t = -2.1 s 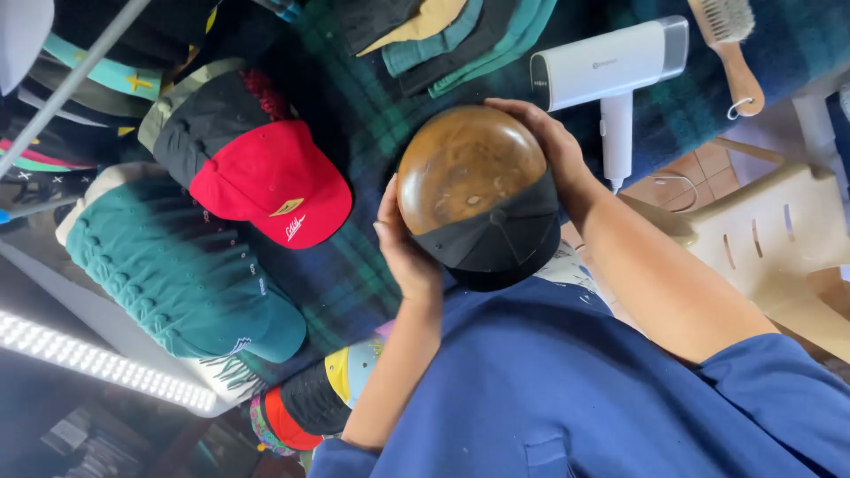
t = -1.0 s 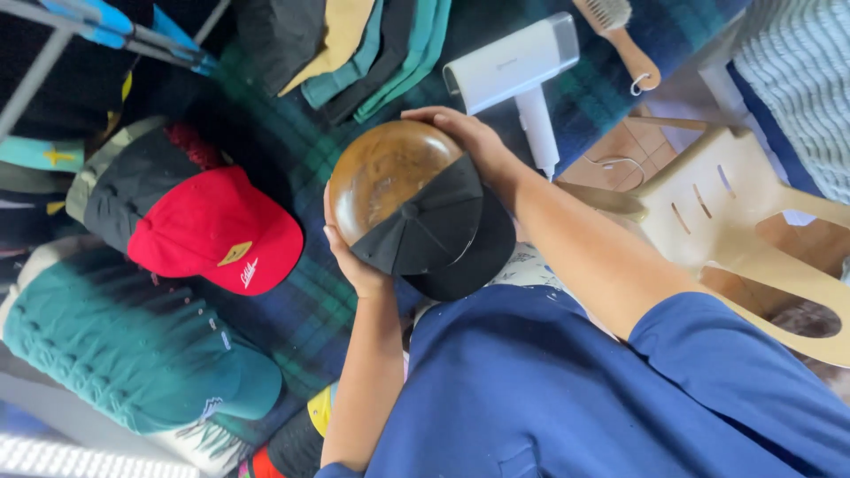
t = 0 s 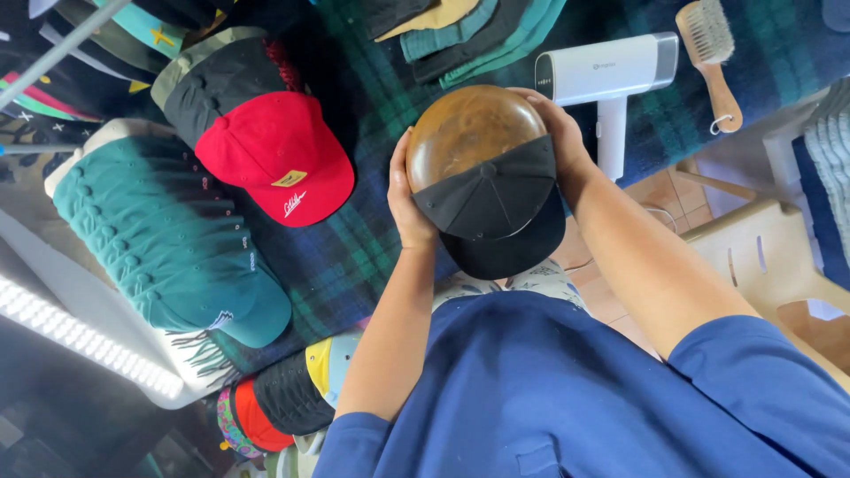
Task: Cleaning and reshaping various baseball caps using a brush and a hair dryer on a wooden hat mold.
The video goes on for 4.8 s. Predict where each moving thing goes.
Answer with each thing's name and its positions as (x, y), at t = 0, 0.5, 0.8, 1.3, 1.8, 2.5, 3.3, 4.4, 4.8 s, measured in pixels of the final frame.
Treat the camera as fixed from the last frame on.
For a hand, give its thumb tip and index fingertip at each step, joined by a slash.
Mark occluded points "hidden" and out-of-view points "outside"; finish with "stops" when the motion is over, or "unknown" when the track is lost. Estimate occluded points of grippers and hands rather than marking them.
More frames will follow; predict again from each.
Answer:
black cap with blue and white logo: (494, 207) (493, 235) (488, 252) (313, 212) (281, 177) (277, 158) (264, 174) stops
left hand: (403, 168)/(414, 129) (385, 204)/(404, 178) (340, 218)/(390, 210) (156, 243)/(186, 212) (221, 221)/(225, 207) (261, 203)/(221, 191) (320, 179)/(317, 157) outside outside
right hand: (529, 101)/(502, 90) (553, 134)/(541, 129) (575, 122)/(558, 121) (327, 154)/(318, 171) (300, 158)/(289, 156) (316, 175)/(300, 135) (363, 157)/(339, 130) outside outside

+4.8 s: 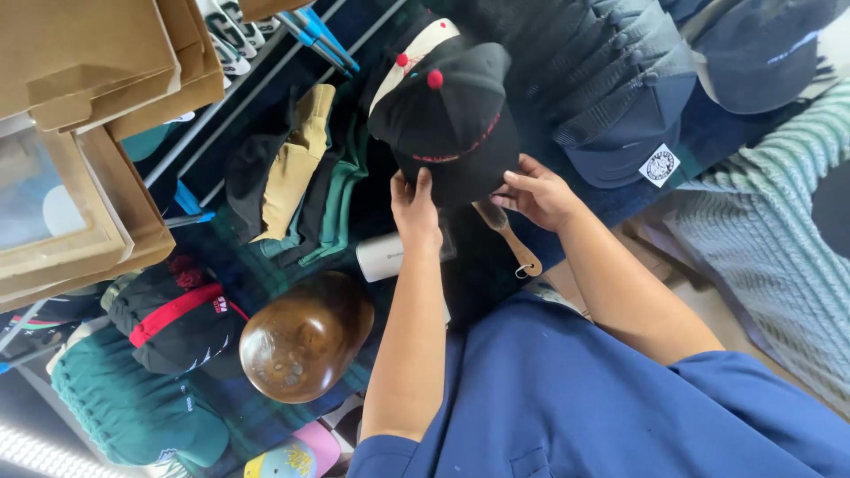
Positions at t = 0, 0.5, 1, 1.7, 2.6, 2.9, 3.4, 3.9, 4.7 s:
black cap with red button: (454, 122) (396, 348) outside (206, 437) (213, 416) (216, 421) (202, 448) (218, 431) (234, 393)
left hand: (422, 170)/(417, 164) (354, 302)/(354, 278) (140, 466)/(134, 447) (248, 447)/(233, 425) (296, 410)/(235, 411) (302, 409)/(235, 419) (311, 403)/(243, 423) (305, 415)/(253, 424) (252, 406)/(263, 413)
right hand: (507, 175)/(501, 160) (433, 279)/(412, 260) (154, 459)/(194, 428) (200, 346)/(204, 341) (203, 337)/(210, 343) (203, 336)/(207, 334) (182, 418)/(160, 413) (222, 359)/(208, 355) (321, 360)/(318, 361)

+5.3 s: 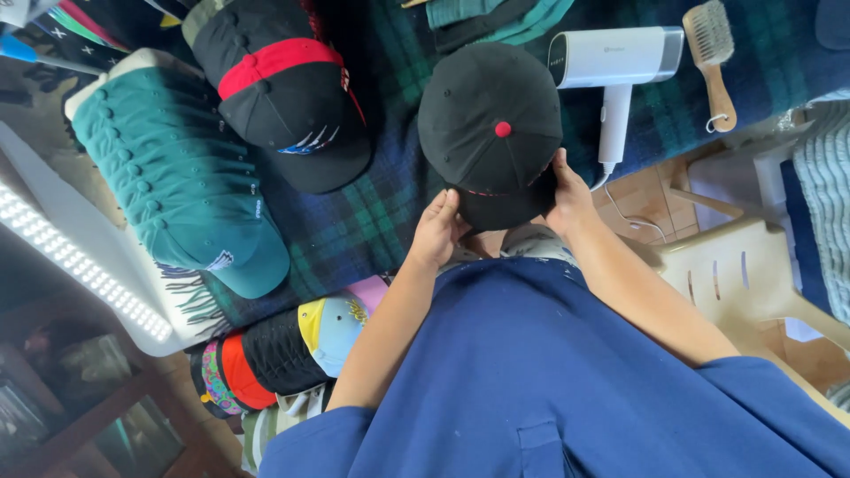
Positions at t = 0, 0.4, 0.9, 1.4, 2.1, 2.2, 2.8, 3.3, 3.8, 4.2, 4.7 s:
black cap with red button: (491, 133) (495, 125) (506, 134) (505, 141) (510, 142) (509, 144) (507, 129) (529, 131) (528, 133) (528, 135) (519, 143)
left hand: (453, 191)/(463, 195) (449, 192)/(455, 192) (425, 107)/(442, 88) (430, 155)/(441, 140) (460, 185)/(478, 188) (460, 185)/(478, 185) (449, 166)/(468, 168) (464, 103)/(456, 74) (499, 77)/(501, 35) (522, 73)/(509, 25) (468, 73)/(484, 44)
right hand: (559, 148)/(543, 155) (579, 146)/(562, 146) (586, 62)/(549, 62) (567, 100)/(555, 99) (583, 141)/(568, 160) (581, 144)/(566, 161) (571, 123)/(551, 136) (592, 62)/(581, 36) (536, 70)/(534, 26) (532, 60)/(527, 25) (557, 59)/(533, 39)

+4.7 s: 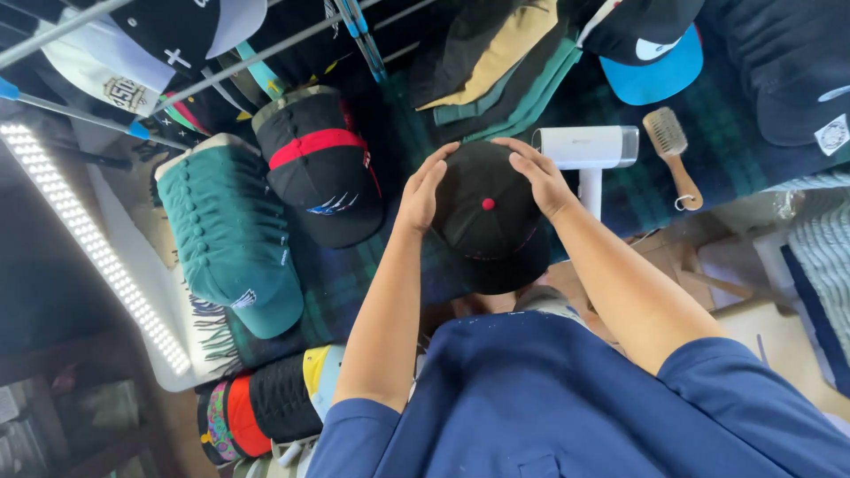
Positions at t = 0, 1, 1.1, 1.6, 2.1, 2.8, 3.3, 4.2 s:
black cap with red button: (487, 212) (484, 207) (485, 207) (484, 214) (482, 210) (483, 211) (485, 202) (506, 213)
left hand: (444, 160)/(457, 140) (440, 243)/(455, 245) (442, 242)/(455, 242) (434, 242)/(450, 249) (434, 245)/(453, 250) (440, 253)/(456, 257) (447, 258)/(464, 263) (461, 258)/(443, 246)
right hand: (510, 151)/(495, 137) (548, 226)/(538, 231) (547, 226)/(538, 232) (540, 211)/(533, 219) (539, 213)/(530, 219) (544, 216)/(534, 225) (547, 232)/(534, 247) (677, 191)/(681, 164)

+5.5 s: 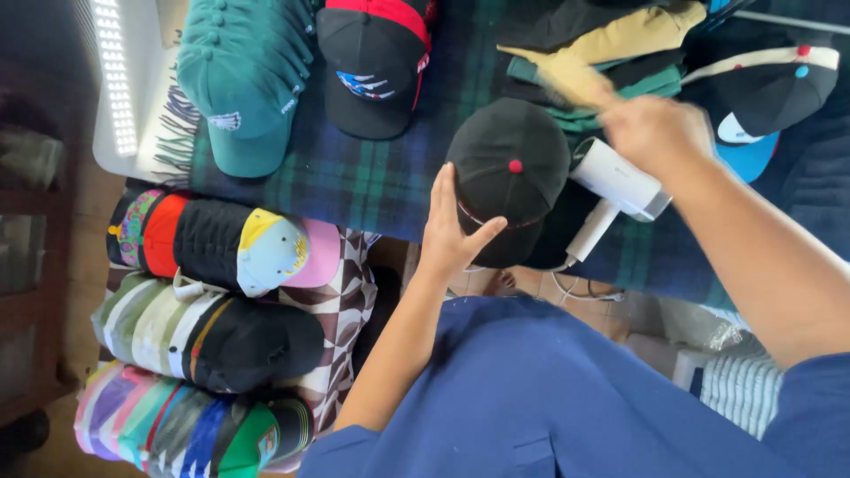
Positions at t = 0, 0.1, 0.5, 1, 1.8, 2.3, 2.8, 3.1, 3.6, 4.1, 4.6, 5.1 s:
black cap with red button: (507, 178) (513, 178) (522, 163) (552, 162) (574, 166) (596, 145) (593, 160) (597, 147) (586, 151) (559, 177) (559, 172) (558, 166)
wooden-handled brush: (595, 88) (596, 78) (556, 115) (631, 167) (681, 107) (680, 53) (704, 86) (674, 126) (683, 160) (639, 177) (635, 154) (553, 265)
left hand: (508, 221)/(450, 160) (504, 223)/(455, 158) (498, 188)/(471, 126) (529, 141)/(533, 97) (559, 90)/(565, 71) (574, 79)/(573, 64) (573, 77)/(573, 66) (573, 76)/(577, 63) (559, 83)/(563, 69) (562, 106)/(569, 87) (547, 97)/(550, 68) (550, 97)/(564, 88)
right hand: (597, 129)/(598, 119) (610, 128)/(606, 107) (590, 121)/(581, 98) (611, 206)/(619, 183) (634, 145)/(637, 115) (638, 85)/(620, 67) (649, 119)/(631, 94) (642, 145)/(627, 129) (631, 193)/(633, 168) (609, 202)/(624, 180) (627, 176)/(625, 166) (524, 282)/(543, 261)

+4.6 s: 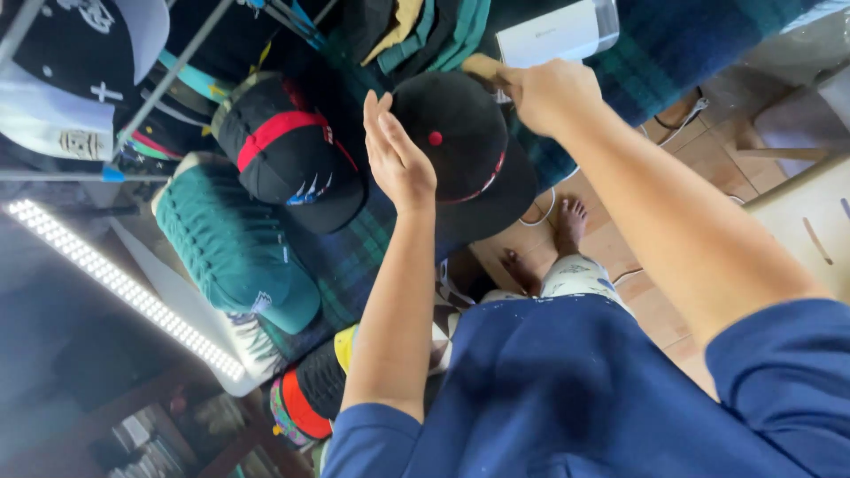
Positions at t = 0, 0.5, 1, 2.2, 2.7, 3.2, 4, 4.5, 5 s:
black cap with red button: (454, 151) (449, 148) (459, 145) (459, 141) (449, 143) (455, 134) (436, 142) (435, 146) (446, 136)
wooden-handled brush: (494, 74) (522, 219) (545, 193) (477, 152) (507, 186) (495, 36) (445, 146) (423, 47) (477, 229)
left hand: (384, 121)/(371, 96) (386, 118)/(395, 94) (391, 110)/(398, 92) (392, 102)/(396, 85) (379, 109)/(395, 89) (374, 107)/(394, 89) (351, 135)/(371, 98) (360, 130)/(358, 98) (386, 110)/(387, 92)
right hand: (516, 85)/(509, 78) (533, 238)/(531, 206) (553, 222)/(545, 188) (489, 190)/(495, 155) (520, 219)/(516, 194) (506, 95)/(496, 59) (480, 158)/(465, 145) (449, 57)/(431, 40) (492, 269)/(487, 227)

